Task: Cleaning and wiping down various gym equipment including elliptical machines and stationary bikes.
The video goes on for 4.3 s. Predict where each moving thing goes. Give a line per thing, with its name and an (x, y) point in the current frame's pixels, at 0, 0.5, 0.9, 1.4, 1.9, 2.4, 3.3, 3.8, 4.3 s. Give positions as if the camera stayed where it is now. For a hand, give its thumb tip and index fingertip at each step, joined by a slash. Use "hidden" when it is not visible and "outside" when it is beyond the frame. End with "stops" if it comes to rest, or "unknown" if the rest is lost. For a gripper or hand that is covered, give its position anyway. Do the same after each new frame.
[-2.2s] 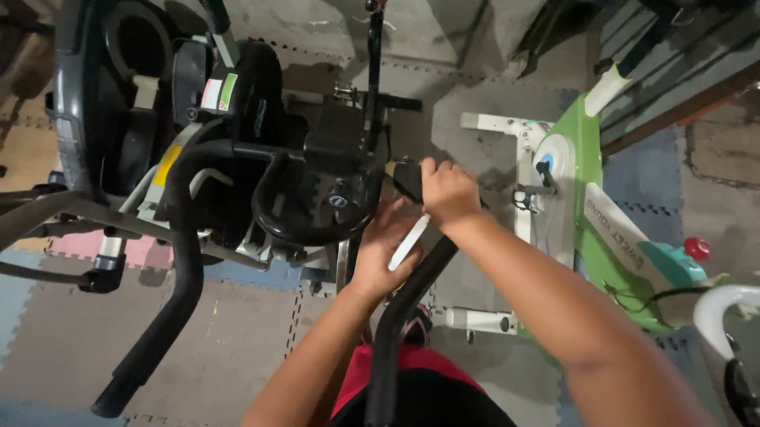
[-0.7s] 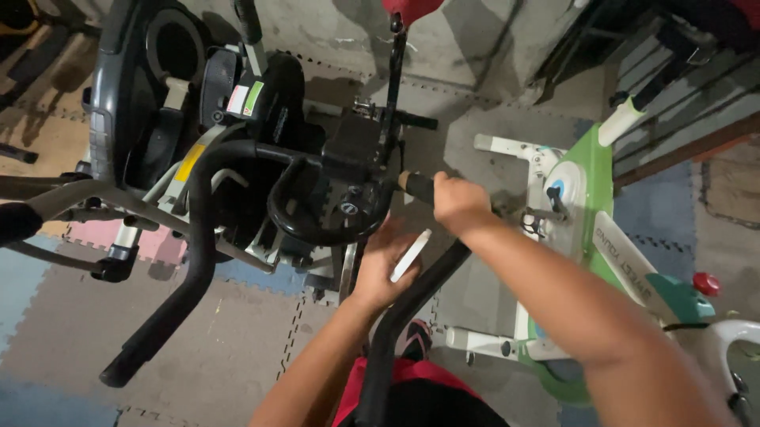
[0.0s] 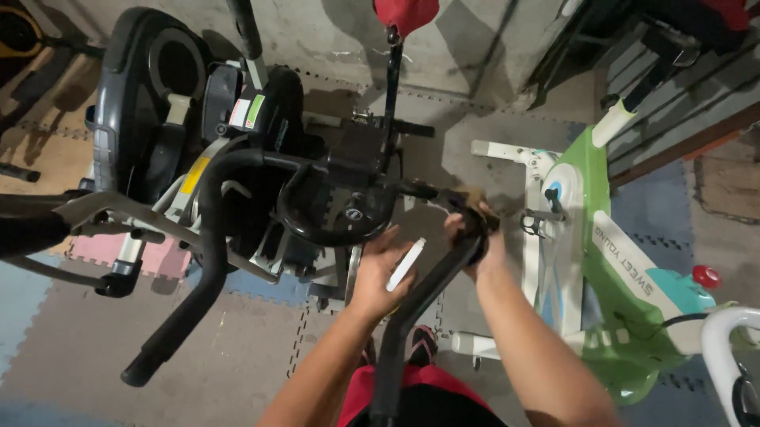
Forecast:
yellow spray bottle with white nozzle: (403, 268) (399, 266) (397, 271) (407, 263) (403, 265) (408, 267) (407, 267) (393, 276) (390, 280)
brown cleaning cloth: (470, 208) (427, 190) (450, 183) (446, 194) (448, 180) (427, 188) (433, 189) (476, 215) (450, 253)
left hand: (408, 270)/(410, 243) (405, 275)/(407, 244) (405, 283)/(409, 247) (414, 270)/(418, 239) (413, 276)/(416, 243) (417, 275)/(423, 244) (415, 277)/(421, 246) (400, 282)/(405, 252) (397, 286)/(411, 261)
right hand: (477, 202)/(457, 213) (445, 208)/(447, 193) (452, 192)/(449, 195) (451, 216)/(457, 200) (445, 194)/(444, 199) (450, 196)/(450, 186) (445, 206)/(448, 192) (477, 206)/(467, 212) (446, 251)/(442, 250)

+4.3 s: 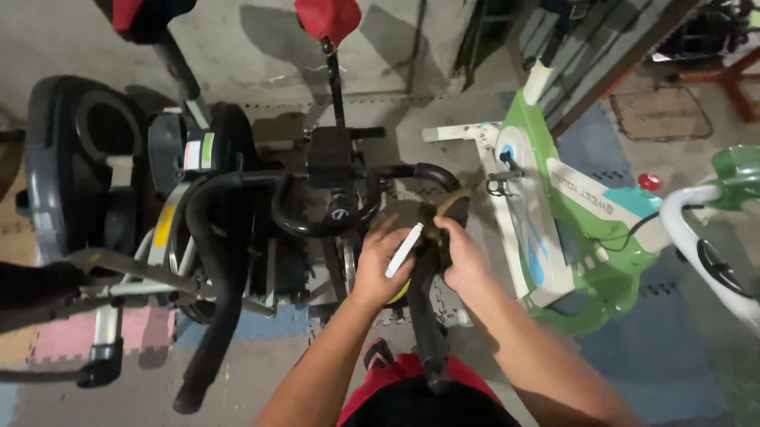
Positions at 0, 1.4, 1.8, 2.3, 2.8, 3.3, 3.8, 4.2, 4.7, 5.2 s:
yellow spray bottle with white nozzle: (401, 256) (386, 299) (386, 304) (398, 320) (405, 308) (408, 302) stops
brown cleaning cloth: (444, 221) (446, 261) (407, 250) (419, 275) (425, 271) (434, 241) (463, 177) (435, 240) (423, 265) (431, 238)
left hand: (409, 260)/(416, 233) (395, 301)/(394, 270) (396, 300)/(394, 271) (427, 305)/(409, 283) (441, 311)/(409, 271) stops
right hand: (440, 219)/(436, 221) (460, 257)/(444, 245) (429, 259)/(420, 259) (434, 262)/(417, 266) (439, 240)/(421, 242) (443, 218)/(431, 220) (487, 167)/(472, 169) (432, 254)/(427, 241) (438, 255)/(421, 258) (431, 215)/(427, 228)

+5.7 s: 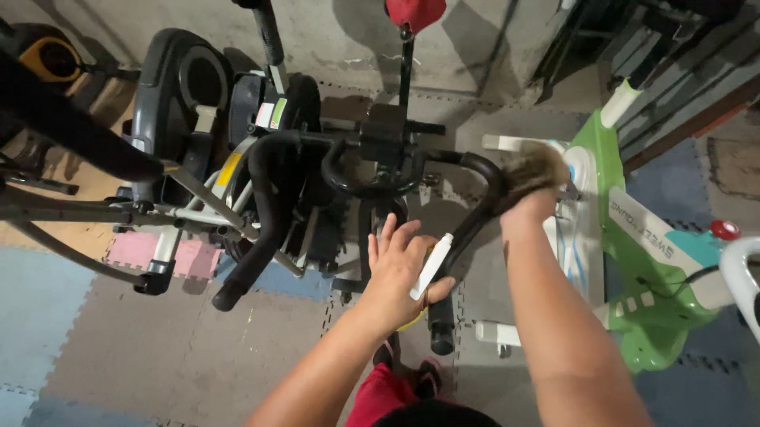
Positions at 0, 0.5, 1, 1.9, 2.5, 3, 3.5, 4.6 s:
yellow spray bottle with white nozzle: (426, 273) (428, 270) (425, 268) (401, 339) (362, 358) (306, 373) (218, 343) (192, 313)
brown cleaning cloth: (531, 174) (463, 242) (462, 227) (440, 293) (438, 305) (426, 331) (306, 240) (256, 229)
left hand: (452, 285)/(434, 240) (451, 283)/(434, 236) (448, 278)/(423, 235) (448, 360)/(405, 293) (400, 367)/(371, 319) (336, 371)/(319, 333) (244, 327)/(222, 304) (227, 308)/(191, 273)
right hand: (555, 162)/(534, 151) (490, 217)/(458, 215) (489, 216)/(463, 203) (452, 298)/(441, 270) (460, 297)/(445, 284) (430, 326)/(428, 305) (324, 262)/(335, 240) (273, 228)/(273, 225)

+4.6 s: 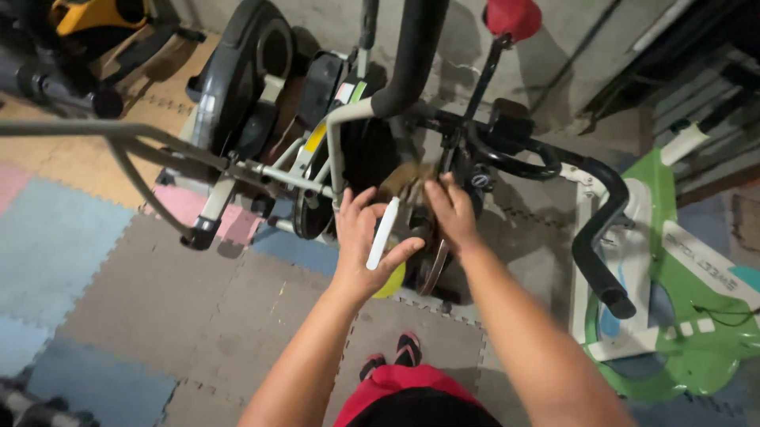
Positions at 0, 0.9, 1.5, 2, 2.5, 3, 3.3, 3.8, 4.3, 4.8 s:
yellow spray bottle with white nozzle: (382, 246) (384, 241) (353, 230) (341, 231) (347, 217) (362, 197) (360, 193) (370, 182) (376, 174) (377, 169)
brown cleaning cloth: (410, 186) (422, 221) (444, 175) (437, 212) (444, 290) (403, 193) (396, 167) (400, 179) (406, 185) (374, 127)
left hand: (420, 245)/(386, 208) (423, 247)/(394, 205) (389, 238)/(370, 195) (370, 241)/(362, 204) (376, 227)/(371, 190) (377, 201)/(375, 168) (373, 191)/(365, 164) (383, 178)/(374, 152) (386, 161)/(381, 142) (389, 154)/(387, 138)
right hand: (432, 187)/(423, 186) (436, 230)/(427, 203) (441, 194)/(427, 192) (447, 194)/(419, 176) (466, 277)/(427, 277) (414, 195)/(403, 179) (394, 171)/(388, 153) (402, 182)/(408, 183) (402, 165)/(403, 168) (386, 121)/(381, 122)

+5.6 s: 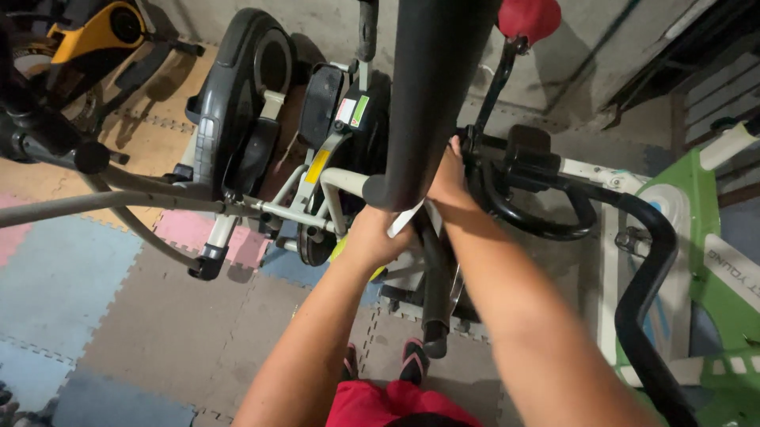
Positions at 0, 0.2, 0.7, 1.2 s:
yellow spray bottle with white nozzle: (382, 240) (383, 237) (377, 235) (347, 239)
right hand: (402, 165)/(407, 140) (400, 167)/(407, 146) (436, 170)/(426, 172) (423, 149)/(409, 146)

